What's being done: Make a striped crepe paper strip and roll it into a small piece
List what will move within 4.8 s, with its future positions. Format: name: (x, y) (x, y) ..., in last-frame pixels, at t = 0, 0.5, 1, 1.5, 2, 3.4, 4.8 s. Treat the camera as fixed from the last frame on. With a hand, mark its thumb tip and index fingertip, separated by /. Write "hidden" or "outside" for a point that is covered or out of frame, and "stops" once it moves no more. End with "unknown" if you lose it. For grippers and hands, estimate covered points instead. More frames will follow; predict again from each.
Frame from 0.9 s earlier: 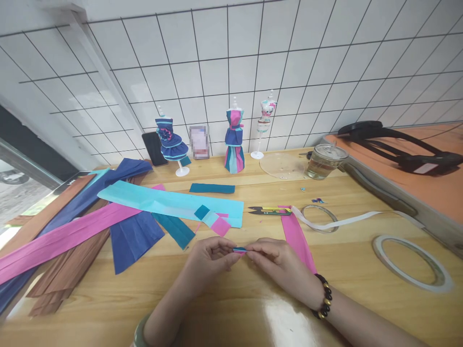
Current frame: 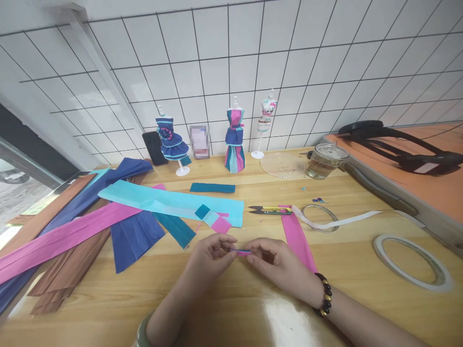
small folded striped crepe paper strip: (242, 252) (245, 256) (264, 231) (249, 255) (246, 257) (243, 260) (244, 260)
left hand: (237, 254)/(236, 243) (242, 258)/(241, 246) (236, 248)/(234, 237) (241, 262)/(251, 251) (240, 260)/(244, 266) (234, 260)/(244, 265) (232, 259)/(239, 270)
right hand: (247, 257)/(242, 256) (246, 258)/(239, 243) (266, 232)/(261, 225) (255, 253)/(247, 241) (251, 247)/(243, 245) (252, 264)/(238, 251) (248, 263)/(237, 258)

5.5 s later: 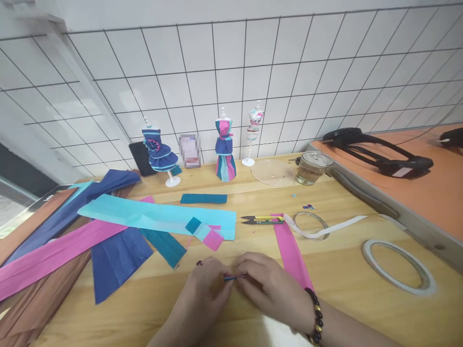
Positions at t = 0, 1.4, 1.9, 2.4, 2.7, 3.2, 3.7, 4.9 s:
small folded striped crepe paper strip: (231, 278) (234, 284) (234, 286) (236, 286) (236, 281) (238, 273) (237, 277) (234, 273)
left hand: (226, 279)/(231, 284) (229, 280)/(237, 291) (230, 281)/(237, 292) (231, 284)/(240, 293) (232, 289)/(239, 279) (234, 276)/(235, 281) (233, 281)/(239, 282) (230, 281)/(233, 276)
right hand: (244, 279)/(233, 282) (240, 286)/(239, 288) (243, 286)/(240, 276) (245, 288)/(240, 273) (246, 283)/(244, 272) (251, 275)/(247, 269) (248, 283)/(244, 283) (241, 273)/(242, 261)

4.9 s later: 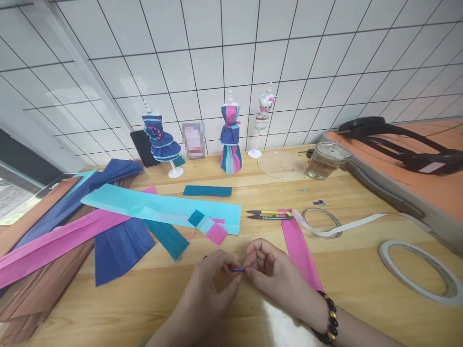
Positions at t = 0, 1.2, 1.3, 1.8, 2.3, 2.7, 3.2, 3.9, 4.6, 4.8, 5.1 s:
small folded striped crepe paper strip: (238, 270) (243, 277) (244, 277) (242, 276) (239, 271) (242, 271) (243, 270) (240, 271) (233, 262) stops
left hand: (234, 277)/(237, 272) (236, 279)/(243, 288) (236, 279)/(243, 289) (233, 281)/(242, 288) (230, 277)/(235, 282) (231, 278)/(236, 284) (232, 278)/(237, 283) (233, 276)/(239, 277) (228, 265)/(232, 266) stops
right hand: (246, 270)/(248, 258) (251, 281)/(247, 263) (252, 281)/(247, 264) (249, 280)/(245, 266) (247, 270)/(236, 251) (246, 275)/(234, 253) (246, 274)/(235, 255) (247, 273)/(238, 256) (276, 264)/(261, 246) (319, 239)/(304, 234) (359, 241)/(346, 235)

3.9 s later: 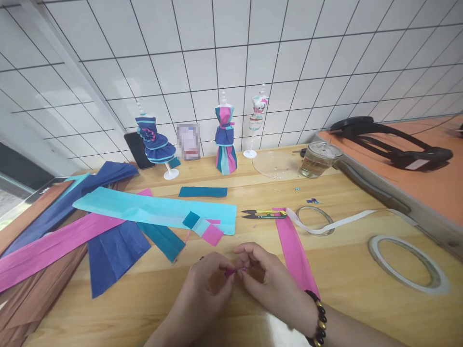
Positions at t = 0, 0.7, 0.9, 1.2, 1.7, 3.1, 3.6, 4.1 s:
small folded striped crepe paper strip: (234, 271) (227, 262) (227, 262) (228, 262) (227, 261) (237, 264) (233, 257) (218, 261)
thin tape roll with trailing white backing: (315, 221) (315, 221) (315, 221) (315, 221) (315, 221) (332, 219) (312, 234) (236, 255)
left hand: (228, 276)/(234, 277) (223, 265)/(227, 266) (224, 267)/(225, 266) (225, 266)/(225, 266) (223, 265)/(224, 266) (230, 264)/(237, 265) (225, 258)/(230, 253) (208, 265)/(206, 253)
right hand: (241, 273)/(233, 256) (269, 262)/(254, 245) (310, 236)/(296, 232) (348, 237)/(336, 231) (323, 253)/(313, 253) (336, 234)/(338, 246) (327, 269)/(312, 261) (239, 280)/(241, 290)

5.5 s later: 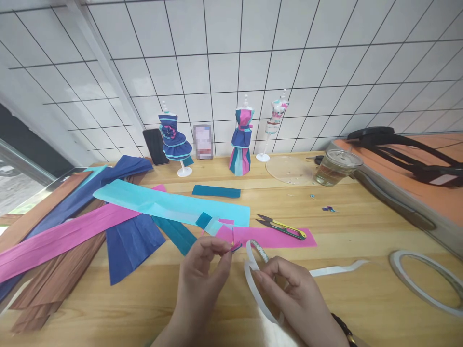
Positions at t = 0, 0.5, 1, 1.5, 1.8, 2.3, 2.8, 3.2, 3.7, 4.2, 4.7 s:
small folded striped crepe paper strip: (235, 248) (240, 253) (240, 254) (241, 254) (237, 250) (230, 245) (227, 244) (226, 245) (230, 251) (226, 246) (226, 248)
thin tape roll with trailing white backing: (259, 262) (261, 257) (260, 262) (257, 265) (254, 264) (250, 268) (248, 269) (243, 265) (242, 266) (246, 266) (241, 266)
left hand: (228, 252)/(226, 248) (240, 255)/(230, 247) (239, 255)/(230, 247) (240, 256)/(231, 248) (235, 253)/(228, 246) (227, 248)/(222, 240) (224, 247)/(219, 241) (223, 247)/(217, 242) (228, 255)/(221, 246) (225, 251)/(218, 245) (226, 251)/(217, 248)
right hand: (259, 271)/(268, 290) (259, 277)/(264, 290) (260, 277)/(265, 289) (257, 289)/(256, 288) (256, 305)/(246, 311) (254, 324)/(278, 339) (262, 299)/(267, 323) (267, 290)/(256, 292) (234, 280)/(234, 271) (239, 274)/(235, 272) (240, 269)/(244, 291)

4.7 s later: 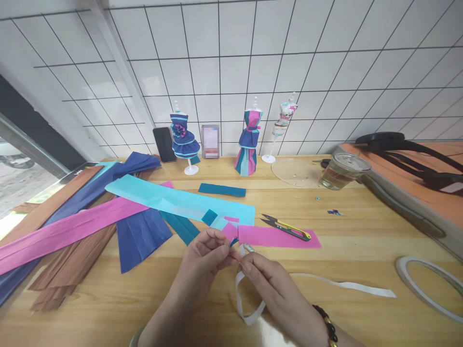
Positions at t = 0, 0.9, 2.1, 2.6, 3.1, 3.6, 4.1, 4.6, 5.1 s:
small folded striped crepe paper strip: (234, 242) (239, 241) (232, 234) (248, 247) stops
thin tape roll with trailing white backing: (249, 259) (261, 258) (266, 255) (257, 259) (256, 256) stops
left hand: (234, 245)/(225, 242) (239, 245)/(232, 244) (230, 239)/(222, 237) (236, 255)/(238, 244) (245, 254)/(240, 242) (244, 255)/(241, 238) (243, 255)/(253, 249) stops
right hand: (246, 263)/(249, 284) (249, 268)/(248, 288) (255, 263)/(248, 276) (252, 254)/(252, 275) (252, 253)/(255, 273) (252, 252)/(254, 272) (252, 251)/(255, 272) (253, 251)/(254, 274) (251, 252)/(245, 259)

